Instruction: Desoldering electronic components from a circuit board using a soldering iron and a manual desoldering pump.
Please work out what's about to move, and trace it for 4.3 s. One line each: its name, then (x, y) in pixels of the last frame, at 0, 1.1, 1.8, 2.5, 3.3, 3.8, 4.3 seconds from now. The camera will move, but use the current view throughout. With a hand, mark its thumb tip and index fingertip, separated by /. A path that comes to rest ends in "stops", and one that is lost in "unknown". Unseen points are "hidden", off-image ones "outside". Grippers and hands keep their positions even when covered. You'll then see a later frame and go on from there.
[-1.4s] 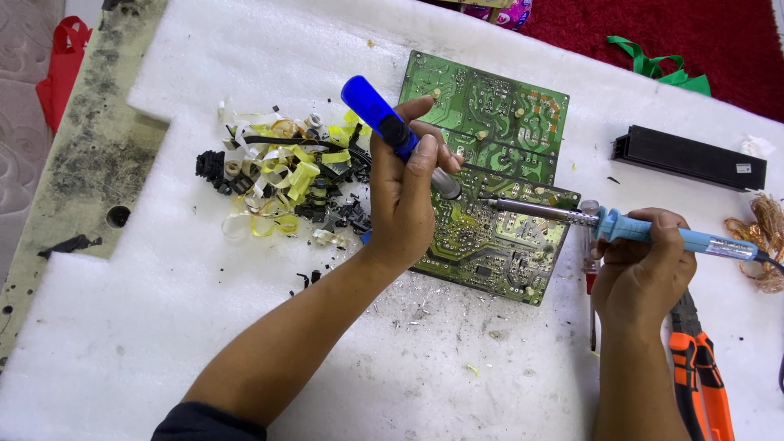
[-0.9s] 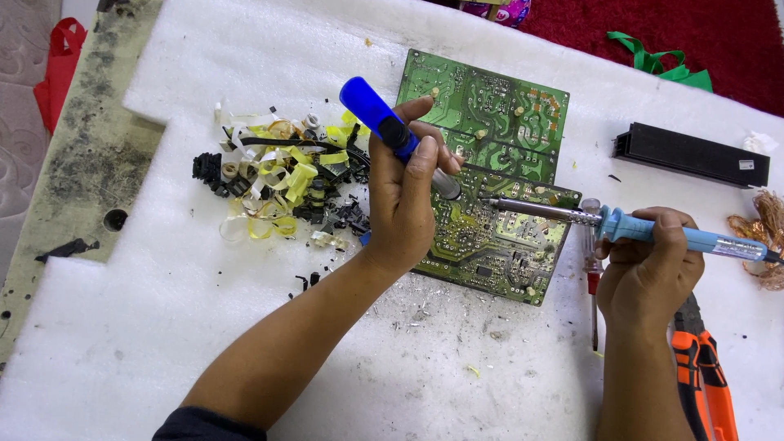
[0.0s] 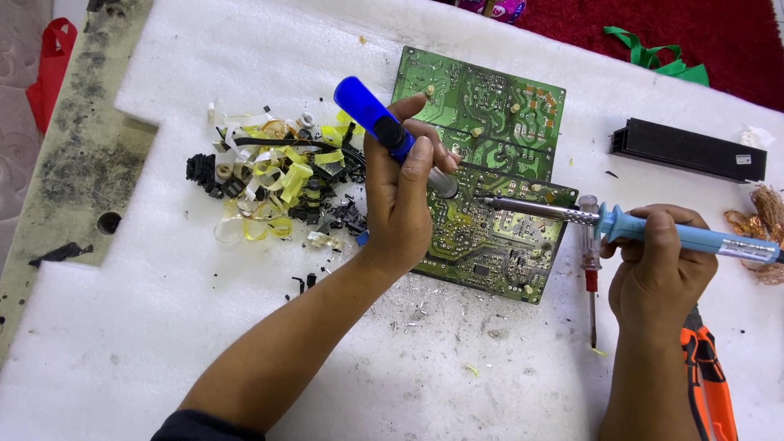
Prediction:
blue desoldering pump: (397, 138) (396, 134) (400, 137) (406, 144) (446, 164) (375, 148) (362, 127)
light blue soldering iron: (630, 227) (622, 204) (624, 205) (626, 205) (720, 193) (668, 203) (649, 198)
left hand: (423, 144)/(423, 104) (423, 141)/(422, 100) (428, 146)/(428, 106) (432, 150)/(431, 111) (471, 173)/(480, 138) (320, 110)/(398, 178) (342, 92)/(370, 76)
right hand: (659, 212)/(641, 218) (625, 196)/(634, 181) (629, 204)/(659, 193) (629, 205)/(655, 193) (758, 196)/(752, 185) (703, 198)/(702, 188) (673, 185)/(678, 180)

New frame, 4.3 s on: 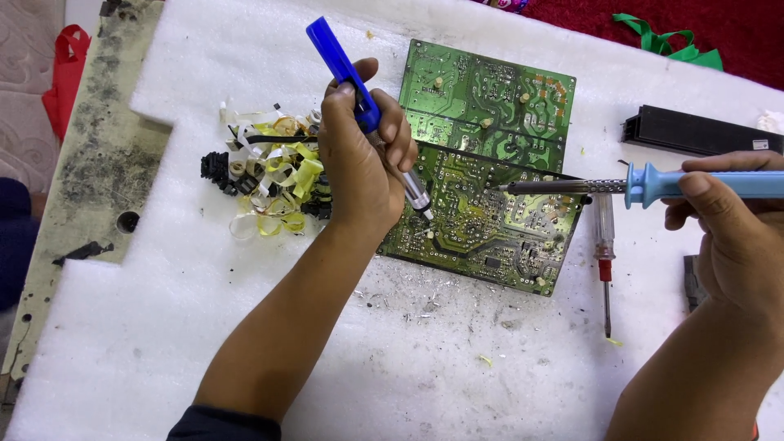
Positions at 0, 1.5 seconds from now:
blue desoldering pump: (371, 123) (396, 104)
left hand: (351, 89)/(378, 71) (421, 99)/(416, 66)
right hand: (686, 172)/(691, 167) (669, 165)/(669, 163)

